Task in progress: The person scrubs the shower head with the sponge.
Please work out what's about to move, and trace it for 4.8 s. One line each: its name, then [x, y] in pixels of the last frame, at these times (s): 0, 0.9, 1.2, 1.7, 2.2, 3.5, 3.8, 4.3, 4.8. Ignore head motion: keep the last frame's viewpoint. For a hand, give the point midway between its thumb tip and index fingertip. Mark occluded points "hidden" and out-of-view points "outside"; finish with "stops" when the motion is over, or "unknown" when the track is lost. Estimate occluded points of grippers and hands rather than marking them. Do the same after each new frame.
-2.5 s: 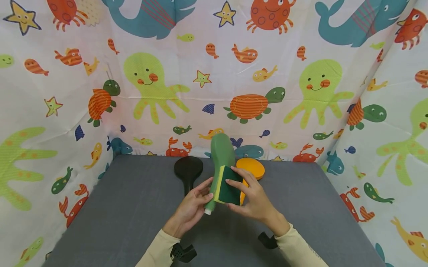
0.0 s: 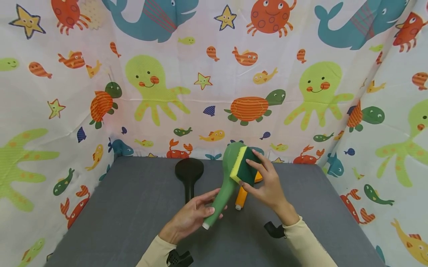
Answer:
green shower head: [228, 180] [232, 184] [231, 183] [232, 184] [228, 188] [221, 176] [219, 172] [219, 173] [219, 167]
yellow and green sponge: [245, 166] [253, 159] [248, 161] [250, 157] [238, 165] [234, 174] [231, 180] [230, 184] [226, 191]
left hand: [221, 197] [222, 200] [223, 199] [223, 201] [221, 198] [218, 193] [218, 193] [217, 194] [214, 187]
right hand: [245, 170] [255, 160] [250, 163] [251, 159] [237, 169] [233, 179] [230, 185] [229, 191] [226, 198]

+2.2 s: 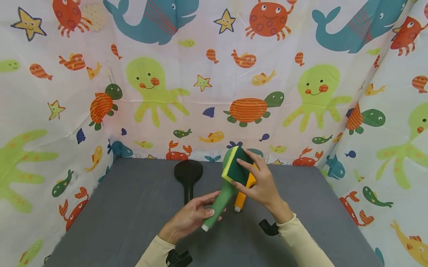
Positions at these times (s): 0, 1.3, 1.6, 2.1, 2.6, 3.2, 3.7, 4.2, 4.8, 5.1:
green shower head: [227, 190] [220, 178] [219, 174] [218, 174] [218, 169] [217, 169] [219, 169] [221, 172] [223, 177] [224, 178]
yellow and green sponge: [237, 167] [233, 176] [230, 182] [229, 186] [225, 193] [219, 201] [224, 193] [231, 186] [242, 174] [249, 171]
left hand: [221, 199] [217, 195] [218, 195] [216, 196] [213, 189] [213, 186] [213, 188] [215, 191] [216, 194] [216, 196]
right hand: [237, 170] [232, 181] [229, 187] [228, 192] [225, 200] [218, 208] [223, 200] [230, 192] [242, 182] [249, 177]

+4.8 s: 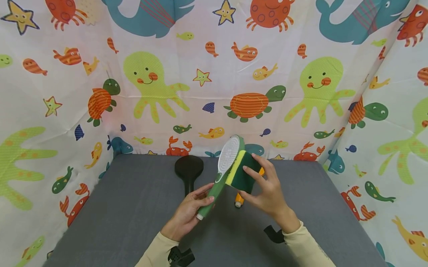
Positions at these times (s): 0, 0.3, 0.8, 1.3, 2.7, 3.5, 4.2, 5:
green shower head: [223, 173] [225, 174] [225, 176] [224, 176] [225, 181] [227, 186] [223, 179] [219, 174]
yellow and green sponge: [243, 171] [250, 167] [254, 165] [254, 169] [260, 167] [263, 165] [257, 165] [246, 173]
left hand: [216, 190] [217, 193] [215, 194] [212, 194] [209, 197] [211, 203] [211, 195] [211, 191]
right hand: [243, 178] [249, 174] [254, 171] [254, 176] [262, 169] [266, 165] [257, 169] [244, 178]

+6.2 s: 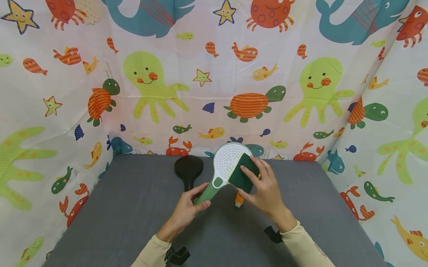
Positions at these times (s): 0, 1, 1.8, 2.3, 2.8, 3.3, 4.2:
green shower head: [221, 176] [223, 178] [225, 180] [224, 185] [224, 187] [239, 153] [222, 168]
yellow and green sponge: [243, 173] [241, 173] [243, 164] [234, 167] [231, 166] [227, 175] [234, 172]
right hand: [241, 177] [238, 178] [240, 168] [231, 172] [228, 171] [224, 179] [232, 176]

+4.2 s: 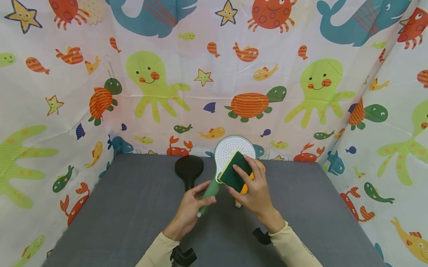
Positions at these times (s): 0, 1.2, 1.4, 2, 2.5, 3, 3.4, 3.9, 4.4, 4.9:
yellow and green sponge: [235, 171] [226, 183] [224, 187] [223, 190] [220, 196] [225, 189] [220, 196] [223, 192] [221, 194] [218, 199]
left hand: [215, 188] [213, 184] [212, 182] [212, 182] [211, 180] [212, 182] [212, 182] [212, 183] [209, 181] [208, 180]
right hand: [232, 176] [224, 188] [222, 194] [221, 197] [219, 203] [223, 196] [219, 203] [221, 199] [220, 201] [216, 206]

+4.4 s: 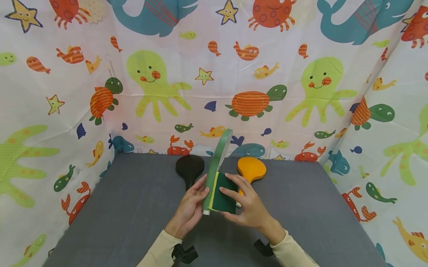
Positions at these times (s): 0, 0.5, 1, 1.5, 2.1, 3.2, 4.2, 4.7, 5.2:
green shower head: [216, 165] [215, 165] [219, 168] [220, 169] [221, 172] [218, 170] [221, 172] stops
yellow and green sponge: [223, 193] [219, 197] [227, 182] [238, 169] [250, 164] [256, 178] [259, 185] stops
left hand: [211, 180] [209, 179] [213, 183] [214, 185] [213, 188] [214, 181] [221, 179] [222, 182] [221, 185]
right hand: [222, 200] [217, 205] [224, 190] [237, 176] [250, 168] [255, 182] [257, 188] stops

